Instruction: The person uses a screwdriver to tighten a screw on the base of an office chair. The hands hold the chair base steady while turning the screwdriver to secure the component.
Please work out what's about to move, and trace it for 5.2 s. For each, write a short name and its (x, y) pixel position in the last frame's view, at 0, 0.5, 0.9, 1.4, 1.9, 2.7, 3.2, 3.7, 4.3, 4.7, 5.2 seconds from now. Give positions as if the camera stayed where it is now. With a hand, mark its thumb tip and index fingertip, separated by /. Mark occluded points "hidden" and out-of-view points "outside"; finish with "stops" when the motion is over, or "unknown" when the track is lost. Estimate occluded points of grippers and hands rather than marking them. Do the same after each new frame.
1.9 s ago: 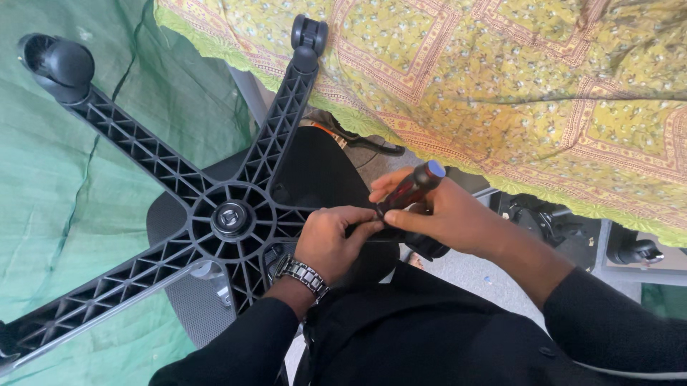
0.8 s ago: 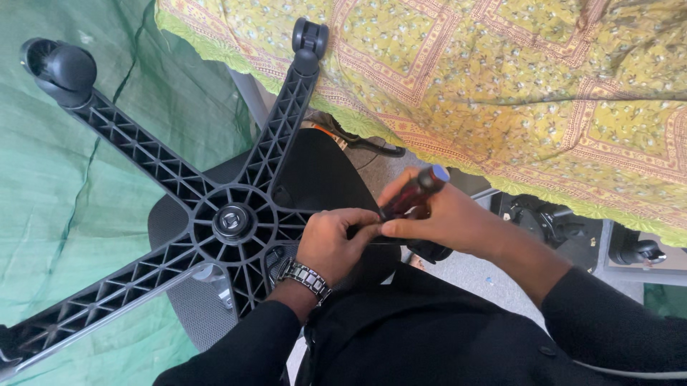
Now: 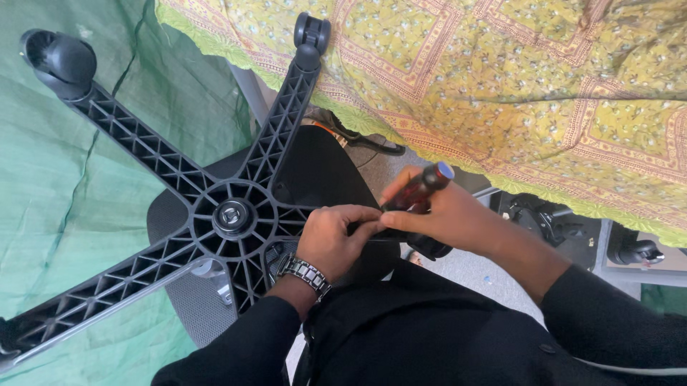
red and black screwdriver with blue cap: (418, 189) (415, 187) (411, 185) (411, 184) (416, 194) (415, 187) (417, 187) (431, 173) (444, 165) (423, 175) (404, 188)
left hand: (381, 223)/(380, 217) (381, 223)/(381, 217) (377, 224)/(379, 219) (379, 224)/(380, 218) (377, 228)/(378, 222) (379, 225)/(380, 220) (378, 224)/(381, 219) (380, 234)/(381, 214) (382, 239)/(381, 218) (396, 236)/(396, 215) (399, 233)/(395, 225)
right hand: (383, 223)/(386, 205) (384, 215)/(376, 205) (387, 217)/(376, 200) (383, 213)/(381, 195) (390, 224)/(404, 215) (388, 220)/(405, 209) (388, 218)/(392, 201) (405, 186)/(402, 187) (416, 184)/(417, 182) (398, 204)/(398, 197) (385, 219)/(385, 199)

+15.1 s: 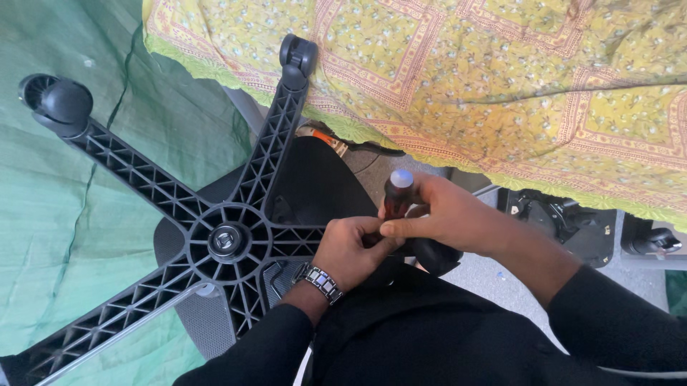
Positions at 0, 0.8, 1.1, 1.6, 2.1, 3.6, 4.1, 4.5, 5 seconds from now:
left hand: (398, 241)/(389, 241) (395, 234)/(390, 228) (393, 234)/(389, 231) (396, 233)/(392, 231) (397, 235)/(392, 231) (395, 234)/(388, 235) (395, 234)/(394, 227) (394, 236)/(392, 233) (397, 236)/(394, 232)
right hand: (388, 231)/(386, 210) (382, 228)/(371, 211) (390, 223)/(371, 198) (388, 221)/(375, 204) (386, 226)/(380, 211) (392, 225)/(377, 199) (390, 222)/(373, 205) (389, 222)/(374, 201) (387, 224)/(375, 207)

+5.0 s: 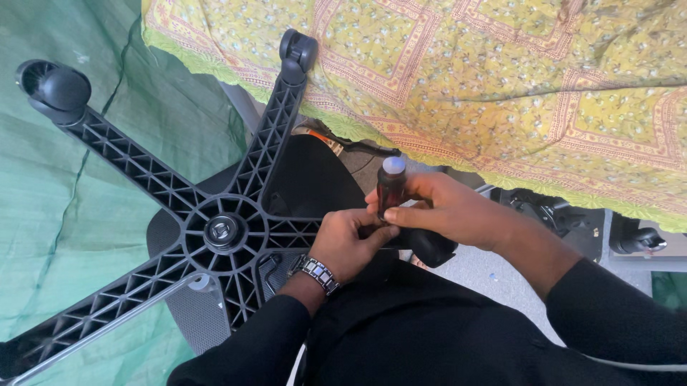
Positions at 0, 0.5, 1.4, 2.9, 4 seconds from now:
red and black screwdriver with blue cap: (391, 189) (398, 195) (414, 145) (348, 170) (353, 181)
left hand: (395, 232)/(391, 229) (395, 235)/(390, 233) (395, 236)/(394, 219) (352, 216)/(348, 206) (352, 226)/(347, 218)
right hand: (385, 219)/(374, 203) (385, 227)/(383, 210) (394, 170)/(392, 161) (356, 195)/(333, 173) (346, 218)/(331, 199)

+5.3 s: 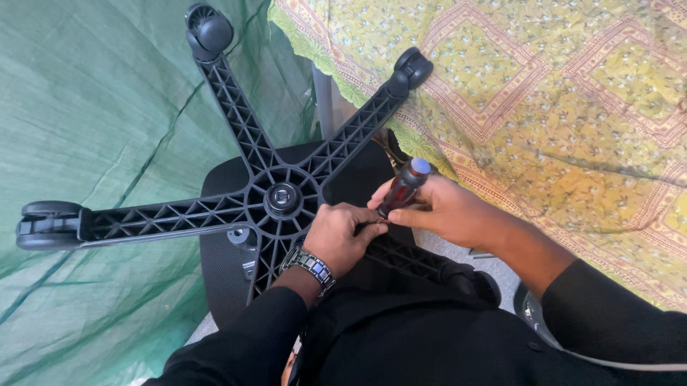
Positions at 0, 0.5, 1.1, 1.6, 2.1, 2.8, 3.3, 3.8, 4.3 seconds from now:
right hand: (386, 218)/(373, 203) (386, 218)/(391, 200) (385, 217)/(373, 194) (381, 217)/(385, 201) (384, 215)/(394, 195) (383, 213)/(384, 194) (382, 214)/(392, 196) (386, 215)/(376, 189) (393, 209)/(384, 189)

